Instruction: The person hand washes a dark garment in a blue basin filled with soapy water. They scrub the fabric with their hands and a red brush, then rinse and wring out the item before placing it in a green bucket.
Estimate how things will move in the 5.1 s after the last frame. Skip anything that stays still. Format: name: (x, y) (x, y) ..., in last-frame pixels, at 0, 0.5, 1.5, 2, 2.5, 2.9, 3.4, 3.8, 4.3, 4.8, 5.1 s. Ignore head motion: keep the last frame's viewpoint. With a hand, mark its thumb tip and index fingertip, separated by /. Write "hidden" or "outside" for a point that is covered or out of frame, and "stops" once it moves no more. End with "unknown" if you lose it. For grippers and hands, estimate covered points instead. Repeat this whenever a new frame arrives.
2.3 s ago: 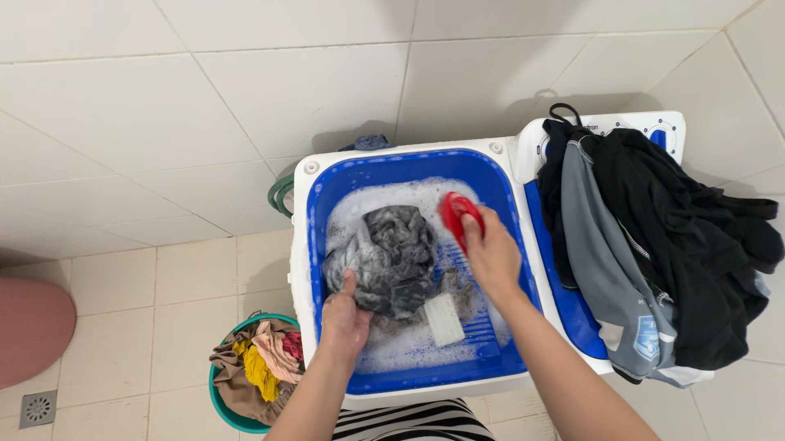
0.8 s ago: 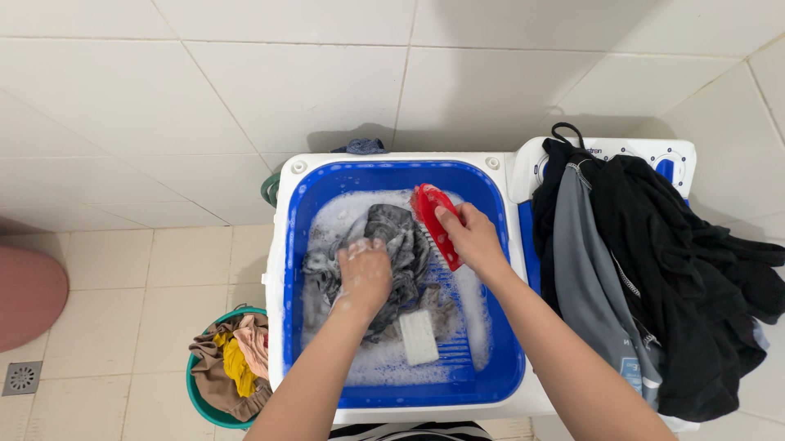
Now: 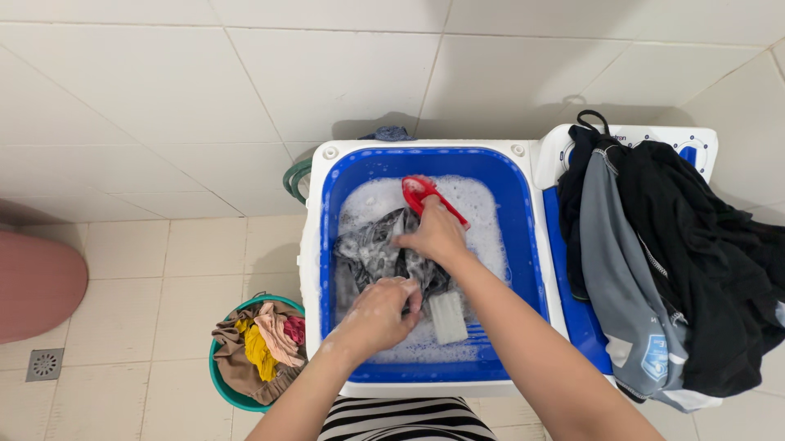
dark gray soapy garment: (378, 255) (398, 252) (375, 248) (394, 252) (392, 252) (393, 253) (390, 258) (397, 253) (395, 241) (392, 239) (388, 261)
red scrub brush: (429, 200) (492, 143) (418, 234) (420, 216) (403, 221) (413, 220) (399, 232) (434, 212) (365, 274) (368, 292) (380, 245)
left hand: (415, 315)/(410, 308) (364, 248)/(345, 234) (360, 272)/(366, 277) (348, 260)/(366, 275) (346, 257)/(366, 274) (349, 255)/(371, 270) (351, 255)/(370, 272) (349, 257)/(370, 271) (348, 274)/(355, 268) (346, 271)/(358, 269) (351, 262)/(365, 273)
right hand: (402, 237)/(430, 209) (476, 157)/(489, 139) (424, 231)/(436, 229) (404, 214)/(438, 211) (391, 226)/(425, 217) (396, 224)/(429, 218) (391, 236)/(423, 227) (431, 207)/(458, 207) (364, 268)/(389, 264) (372, 276)/(397, 269) (381, 245)/(411, 243)

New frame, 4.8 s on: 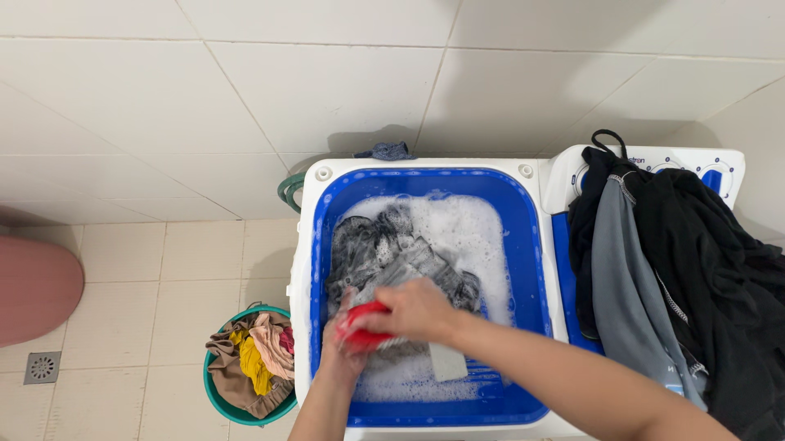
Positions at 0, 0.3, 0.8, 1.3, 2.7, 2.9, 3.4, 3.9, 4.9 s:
dark gray soapy garment: (392, 263) (388, 287) (397, 274) (392, 279) (373, 283) (393, 250) (398, 285) (419, 293) (435, 308)
red scrub brush: (365, 326) (380, 274) (440, 223) (420, 244) (496, 271) (458, 277) (474, 285) (505, 283) (556, 233)
left hand: (344, 297)/(357, 295) (348, 289)/(364, 299) (351, 286)/(361, 299) (341, 289)/(362, 301) (355, 211)/(361, 202) (355, 195)/(364, 204) (419, 324)/(410, 283) (388, 287)/(386, 271) (349, 311)/(350, 287)
right hand: (370, 310)/(397, 298) (380, 276)/(412, 271) (434, 229)/(454, 228) (407, 248)/(439, 239) (450, 315)/(478, 288) (419, 318)/(443, 286) (458, 296)/(466, 288) (488, 304)/(495, 281) (537, 272)/(554, 249)

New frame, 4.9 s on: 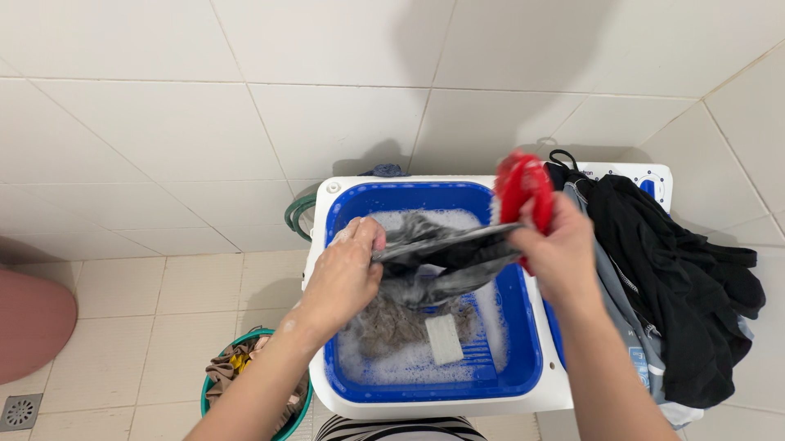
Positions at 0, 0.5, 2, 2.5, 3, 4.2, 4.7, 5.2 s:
dark gray soapy garment: (439, 260) (428, 272) (394, 284) (397, 261) (397, 286) (399, 307) (395, 282) (397, 288)
red scrub brush: (525, 200) (534, 217) (368, 282) (365, 302) (415, 228) (376, 288) (433, 218) (417, 237)
left hand: (372, 266)/(374, 243) (336, 270)/(377, 263) (354, 264)/(376, 272) (358, 266)/(376, 274) (357, 268)/(375, 269) (350, 270)/(380, 279) (365, 275)/(363, 283) (353, 273)/(373, 275)
right hand: (514, 231)/(524, 211) (528, 251)/(536, 222) (373, 282)/(398, 275) (367, 292)/(390, 283) (415, 231)/(428, 231) (373, 291)/(396, 281) (424, 222)/(431, 214) (399, 237)/(426, 234)

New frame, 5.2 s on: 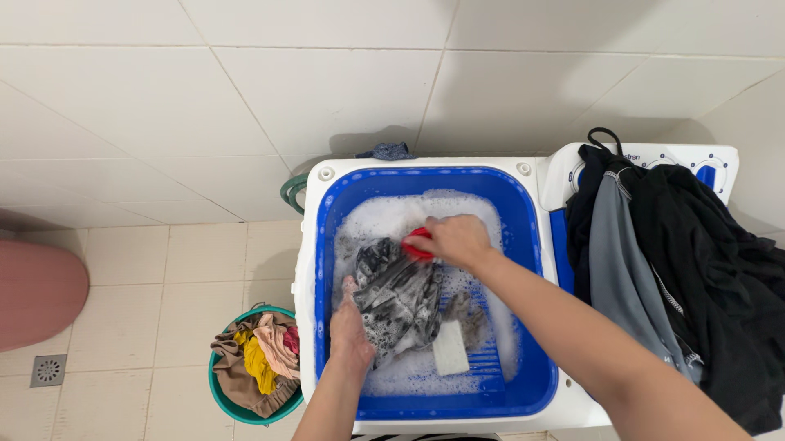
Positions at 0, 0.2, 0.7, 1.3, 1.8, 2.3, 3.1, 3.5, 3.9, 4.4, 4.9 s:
dark gray soapy garment: (396, 298) (393, 274) (395, 306) (419, 253) (403, 289) (402, 278) (402, 270) (419, 252) (393, 281) (390, 279) (399, 284)
red scrub brush: (420, 244) (356, 320) (461, 240) (504, 210) (480, 249) (458, 287) (500, 229) (559, 181) (443, 265) (423, 280) (467, 220)
left hand: (348, 281)/(371, 281) (340, 284)/(369, 279) (409, 284)/(399, 278) (354, 221)/(373, 219) (351, 294)/(356, 283) (365, 283)/(359, 272) (367, 220)/(369, 215) (331, 223)/(336, 213) (362, 293)/(364, 295) (338, 285)/(368, 289) (380, 299)/(379, 287)
right hand: (398, 245)/(430, 239) (359, 306)/(390, 294) (454, 230)/(463, 243) (489, 254)/(504, 230) (470, 268)/(485, 250) (420, 334)/(446, 299) (476, 267)/(493, 236) (538, 243)/(550, 205) (450, 267)/(459, 259) (405, 288)/(439, 275) (460, 233)/(474, 229)

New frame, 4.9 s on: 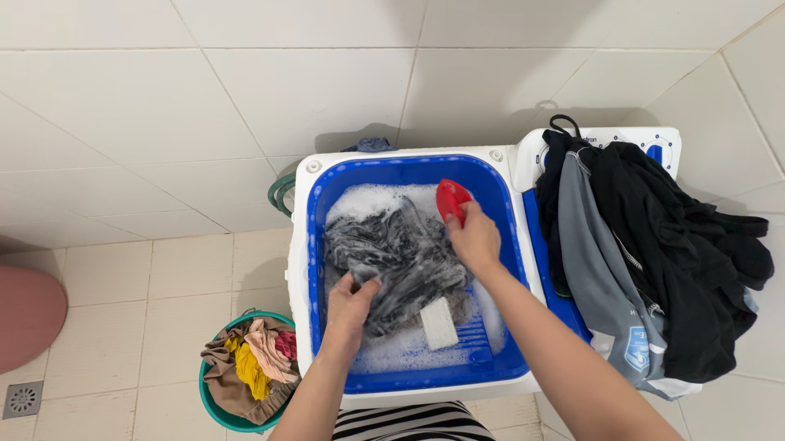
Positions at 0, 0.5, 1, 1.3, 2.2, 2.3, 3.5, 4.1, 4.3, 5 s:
dark gray soapy garment: (395, 263) (392, 274) (405, 246) (388, 260) (397, 261) (397, 273) (400, 266) (410, 267) (404, 265) (390, 270)
red scrub brush: (454, 203) (416, 195) (502, 212) (427, 233) (375, 277) (421, 240) (419, 232) (463, 249) (458, 257) (446, 226)
left hand: (378, 276)/(376, 268) (349, 247)/(375, 253) (371, 282)/(368, 273) (361, 284)/(364, 281) (343, 289)/(372, 288) (359, 287)/(374, 295) (367, 275)/(367, 286) (382, 246)/(361, 238) (389, 244)/(376, 239) (357, 268)/(374, 279)
right hand: (448, 215)/(460, 212) (412, 216)/(423, 201) (501, 232)/(515, 217) (433, 231)/(445, 228) (370, 277)/(401, 271) (413, 236)/(444, 240) (412, 225)/(440, 228) (455, 254)/(471, 254) (435, 309)/(464, 269) (438, 230)/(462, 229)

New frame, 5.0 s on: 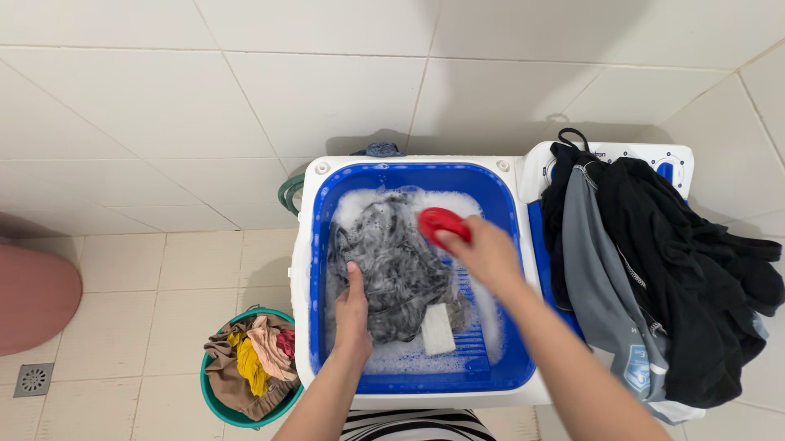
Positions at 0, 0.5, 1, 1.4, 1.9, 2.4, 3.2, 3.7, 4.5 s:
dark gray soapy garment: (388, 269) (387, 272) (387, 280) (392, 274) (388, 271) (384, 268) (388, 273) (398, 267) (389, 289)
red scrub brush: (444, 228) (413, 251) (388, 250) (409, 236) (421, 238) (374, 280) (346, 265) (445, 226) (486, 328)
left hand: (355, 265)/(371, 278) (352, 277)/(377, 277) (354, 278)/(377, 275) (346, 272)/(376, 272) (376, 272)/(365, 284) (333, 275)/(366, 277) (336, 271)/(349, 271) (374, 265)/(350, 252) (412, 264)/(422, 249)
right hand: (435, 231)/(460, 232) (399, 258)/(434, 254) (380, 262)/(412, 258) (393, 246)/(427, 244) (416, 236)/(444, 241) (369, 293)/(398, 277) (348, 277)/(381, 267) (448, 220)/(460, 217) (431, 278)/(440, 249)

